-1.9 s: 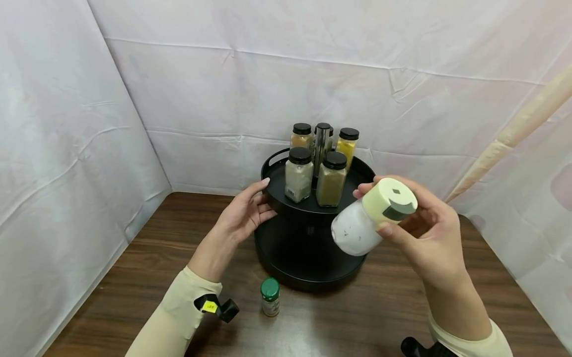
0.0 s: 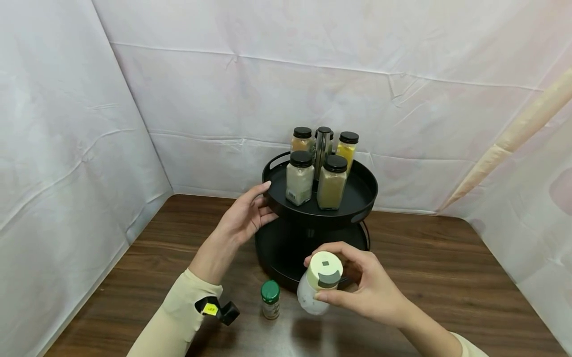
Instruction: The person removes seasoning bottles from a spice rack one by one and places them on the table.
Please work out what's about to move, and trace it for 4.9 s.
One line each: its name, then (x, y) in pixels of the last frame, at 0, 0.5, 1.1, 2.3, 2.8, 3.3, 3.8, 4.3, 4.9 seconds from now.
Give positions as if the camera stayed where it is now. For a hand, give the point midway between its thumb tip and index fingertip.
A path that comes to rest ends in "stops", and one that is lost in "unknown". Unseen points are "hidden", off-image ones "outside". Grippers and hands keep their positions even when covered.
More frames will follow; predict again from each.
white seasoning bottle with pale green cap: (318, 283) (308, 297) (302, 306) (296, 313) stops
right hand: (315, 277) (302, 292) (296, 301) (290, 310) stops

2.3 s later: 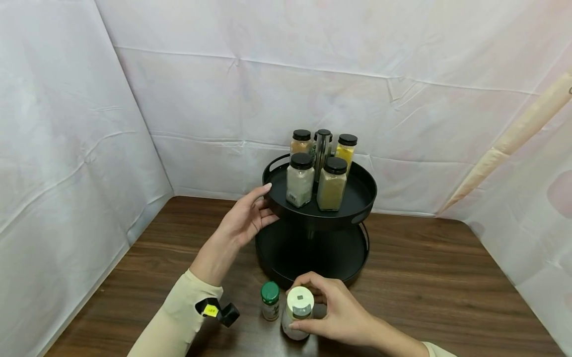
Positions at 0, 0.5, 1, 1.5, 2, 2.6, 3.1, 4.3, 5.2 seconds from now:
right hand: (291, 310) (291, 313) (290, 314) (289, 315) (289, 315) (288, 314) (289, 313) (308, 287) (329, 260)

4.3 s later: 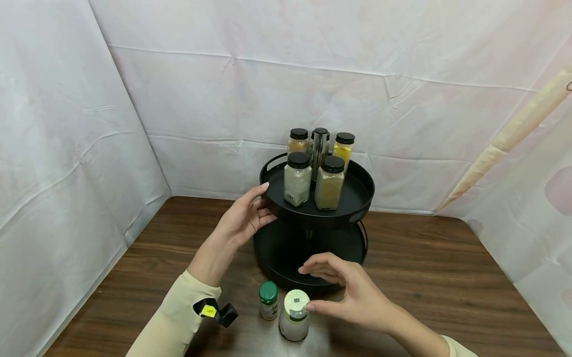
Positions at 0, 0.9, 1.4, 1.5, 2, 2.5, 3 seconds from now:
right hand: (305, 287) (327, 259) (343, 229) (345, 224) (348, 206) (346, 190) (348, 173)

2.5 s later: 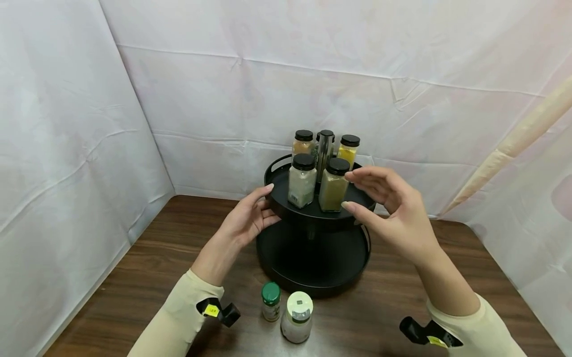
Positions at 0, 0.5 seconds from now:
right hand: (352, 193) (353, 175)

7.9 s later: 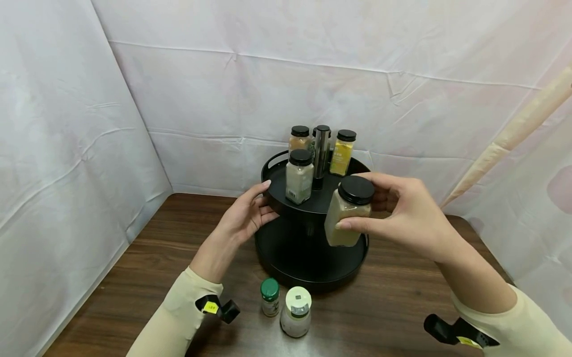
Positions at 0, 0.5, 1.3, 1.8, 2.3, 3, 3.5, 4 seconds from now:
black-lidded jar of olive-brown spice: hidden (349, 229) (347, 251) (348, 258) (342, 264) (339, 272) (336, 280) (331, 287)

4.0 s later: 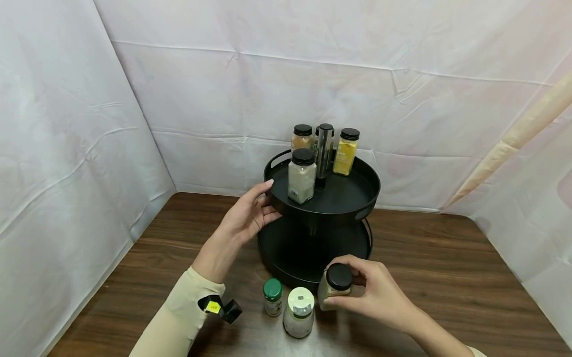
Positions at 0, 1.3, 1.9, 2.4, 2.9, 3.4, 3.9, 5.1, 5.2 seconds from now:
black-lidded jar of olive-brown spice: (334, 288) (329, 295) (329, 298) (329, 299) (330, 302) (329, 304) stops
right hand: (326, 288) (321, 298) (320, 299) (320, 301) (321, 304) stops

